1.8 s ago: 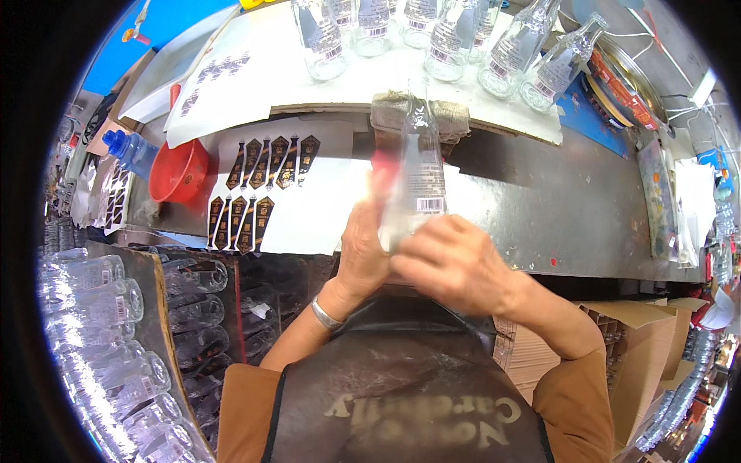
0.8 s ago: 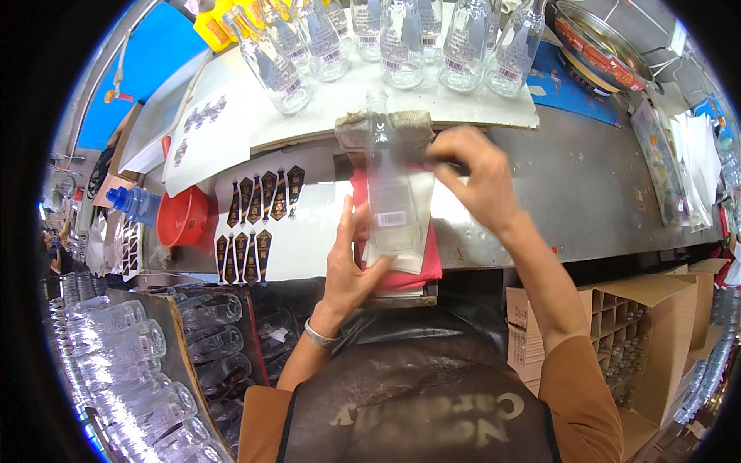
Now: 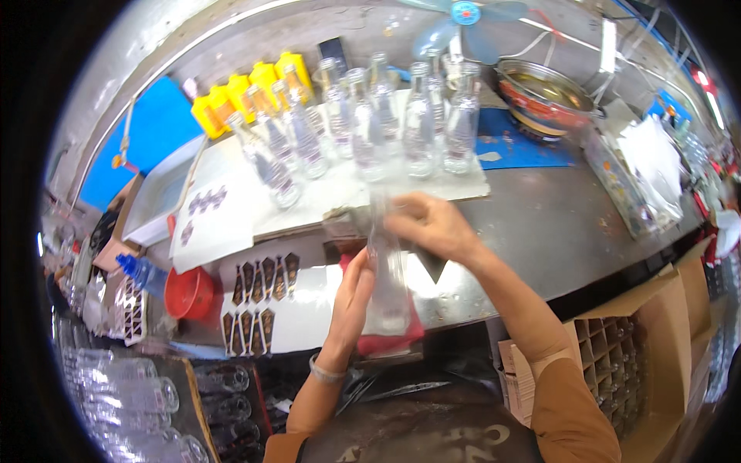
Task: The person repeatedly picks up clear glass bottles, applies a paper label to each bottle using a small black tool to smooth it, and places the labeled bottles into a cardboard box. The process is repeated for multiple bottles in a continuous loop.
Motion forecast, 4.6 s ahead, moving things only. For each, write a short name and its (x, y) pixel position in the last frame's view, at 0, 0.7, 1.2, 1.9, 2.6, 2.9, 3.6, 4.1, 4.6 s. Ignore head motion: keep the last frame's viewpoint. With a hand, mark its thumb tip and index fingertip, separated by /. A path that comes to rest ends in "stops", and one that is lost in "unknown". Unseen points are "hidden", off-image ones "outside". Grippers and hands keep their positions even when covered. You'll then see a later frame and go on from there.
clear glass bottle: (386, 266) (508, 159) stops
clear glass bottle: hidden hidden hidden (613, 322) (367, 270) (371, 270) (382, 267) (382, 267) (374, 267)
small black scraper: (432, 262) (519, 162) (638, 288) hidden hidden (426, 342) (442, 339) (452, 336) (441, 330)
black tie-shaped label: (267, 326) (267, 326) (267, 326) (267, 326) (267, 326) (267, 326) (284, 334) (296, 339) (304, 293)
left hand: (369, 272)/(369, 247) (387, 304)/(376, 264) (411, 300)/(402, 267) (434, 323)/(436, 292) (363, 296)/(349, 270) (374, 308)/(355, 275) (289, 317)/(265, 306) (318, 359)/(302, 334) (297, 301)/(304, 291)
right hand: (393, 221)/(393, 216) (511, 129)/(525, 134) (659, 247)/(664, 240) (615, 320)/(628, 313) (389, 312)/(391, 282) (390, 307)/(394, 283) (425, 300)/(427, 276) (432, 298)/(432, 281) (401, 326)/(401, 281)

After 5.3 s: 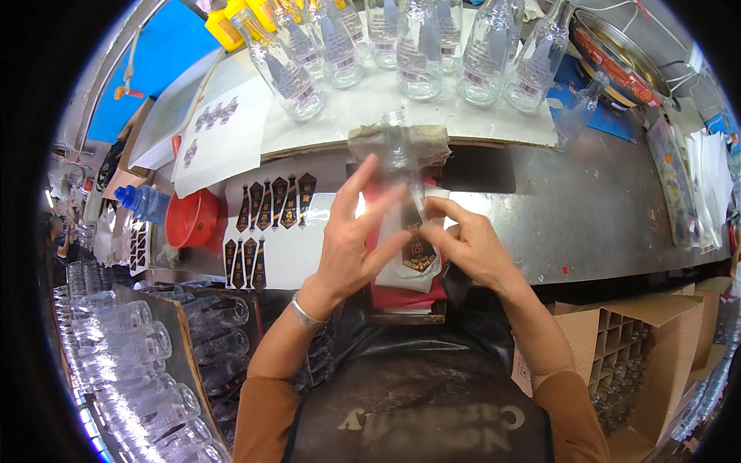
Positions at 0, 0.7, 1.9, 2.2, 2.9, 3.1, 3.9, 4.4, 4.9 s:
small black scraper: (456, 278) (455, 283) (449, 300) (458, 297) (449, 293) (455, 280) (457, 255) (456, 253) (484, 195)
black tie-shaped label: (417, 245) (411, 229) (408, 226) (409, 226) (409, 229) (413, 228) stops
left hand: (405, 236)/(403, 188) (398, 217)/(382, 164) (399, 240)/(382, 194) (396, 236)/(377, 184) (405, 216)/(405, 173) (404, 217)/(398, 169) (406, 220)/(366, 164) unknown
right hand: (425, 228)/(428, 205) (426, 218)/(424, 206) (417, 242)/(424, 221) (422, 239)/(426, 219) (416, 239)/(423, 214) (428, 224)/(434, 191) (441, 203)/(416, 160) (440, 205)/(407, 167) (502, 166)/(484, 167)

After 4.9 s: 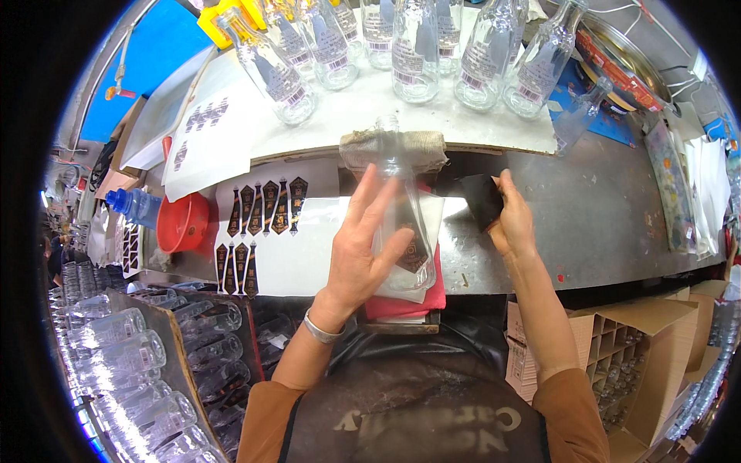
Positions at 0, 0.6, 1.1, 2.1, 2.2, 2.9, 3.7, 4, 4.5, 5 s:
small black scraper: (480, 200) (423, 140) (460, 155) (444, 173) (443, 171) (424, 229) (403, 291) (409, 232) (395, 273) (407, 181)
black tie-shaped label: (411, 245) (411, 242) (408, 238) (405, 239) (405, 239) (425, 225) (400, 229) (399, 233) (407, 222) (411, 234)
left hand: (409, 233)/(396, 179) (408, 231)/(365, 166) (388, 162)/(387, 180) (380, 161)/(407, 176) (379, 161)/(408, 176) (411, 288)/(361, 219) (401, 290)/(357, 216) (394, 287)/(358, 215) (400, 285)/(369, 220) (396, 287)/(361, 217)
right hand: (499, 171)/(481, 171) (427, 144)/(414, 115) (464, 143)/(466, 124) (442, 169)/(443, 143) (443, 166)/(442, 139) (409, 303)/(397, 298) (422, 283)/(410, 269) (438, 253)/(428, 239) (421, 285)/(417, 275) (408, 163)/(404, 141)

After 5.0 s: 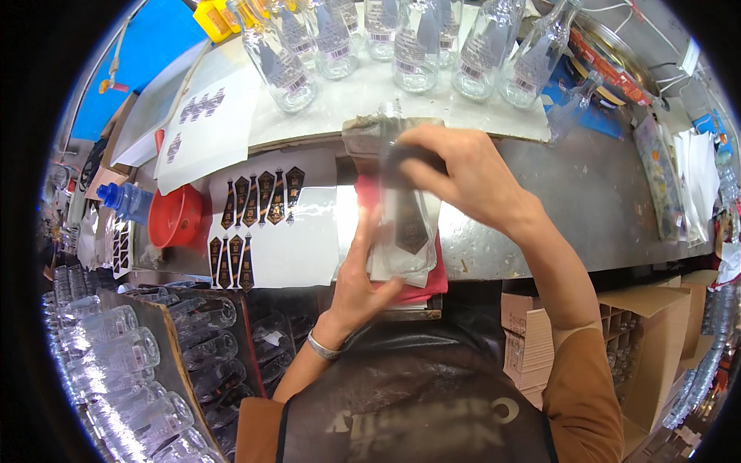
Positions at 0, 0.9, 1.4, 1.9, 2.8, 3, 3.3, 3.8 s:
small black scraper: (411, 166) (420, 304) hidden hidden hidden hidden hidden hidden
black tie-shaped label: (410, 222) (403, 220) (398, 202) (407, 207) (399, 209) (399, 209) hidden hidden
clear barcode label: (217, 100) (217, 100) (217, 100) (212, 103) (252, 168) (352, 160) (399, 211) (403, 211)
left hand: (396, 275)/(362, 204) (413, 269)/(369, 204) (411, 266)/(376, 209) (235, 110)/(209, 105) (252, 178)/(253, 164) (353, 216)/(343, 172) (404, 268)/(411, 220) (386, 224)/(387, 178)
right hand: (413, 147)/(408, 128) (442, 288)/(426, 276) (438, 249)/(435, 234) (456, 249)/(458, 229) (425, 269)/(434, 215) (426, 266)/(432, 216) (423, 267)/(430, 215) (426, 222)/(428, 192)

